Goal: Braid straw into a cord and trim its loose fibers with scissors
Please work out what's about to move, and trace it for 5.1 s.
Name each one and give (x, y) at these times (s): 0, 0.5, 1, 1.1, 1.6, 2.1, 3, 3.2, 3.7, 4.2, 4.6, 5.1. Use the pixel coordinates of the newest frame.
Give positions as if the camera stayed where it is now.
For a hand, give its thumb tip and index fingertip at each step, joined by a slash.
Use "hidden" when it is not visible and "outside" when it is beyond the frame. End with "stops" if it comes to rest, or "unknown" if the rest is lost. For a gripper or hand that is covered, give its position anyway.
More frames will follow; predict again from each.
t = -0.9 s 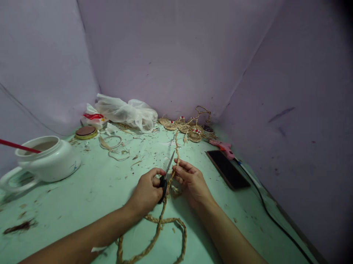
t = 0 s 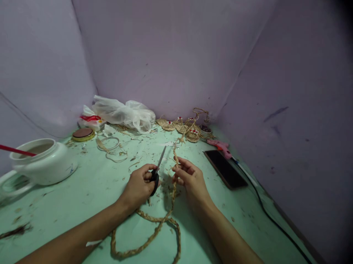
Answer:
black-handled scissors: (157, 171) (159, 171) (166, 179) (165, 178) (160, 176) (160, 175) (152, 167) (155, 172) (157, 172) (160, 171) (158, 171) (155, 166)
braided straw cord: (174, 197) (165, 198) (167, 204) (165, 203) (176, 198) (173, 205) (181, 201) (184, 201) (179, 202) (181, 201) (183, 203) (186, 203)
left hand: (161, 181)/(159, 170) (168, 181)/(161, 169) (171, 192)/(167, 178) (171, 191)/(168, 179) (149, 186)/(158, 170) (151, 186)/(161, 168) (148, 177)/(154, 164) (149, 181)/(157, 169) (149, 182)/(157, 167) (149, 181)/(161, 163) (146, 180)/(160, 163) (146, 174)/(157, 165)
right hand: (174, 168)/(174, 159) (161, 178)/(164, 169) (166, 171)/(165, 168) (167, 171)/(166, 168) (170, 170)/(170, 167) (167, 175)/(165, 173) (168, 174)/(168, 166) (170, 169)/(169, 164) (172, 170)/(174, 169) (169, 173)/(168, 167) (169, 174)/(166, 169) (169, 171)/(169, 167)

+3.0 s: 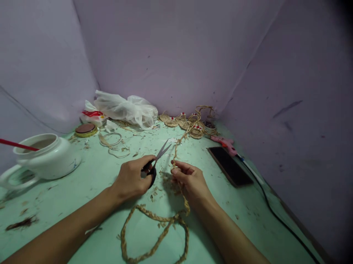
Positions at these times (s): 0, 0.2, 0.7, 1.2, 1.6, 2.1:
black-handled scissors: (154, 163) (157, 168) (159, 169) (162, 167) (160, 167) (158, 163)
left hand: (150, 173)/(156, 160) (151, 177)/(159, 165) (151, 178)/(160, 163) (151, 177)/(163, 159) (148, 175)/(162, 159) (148, 170)/(159, 161)

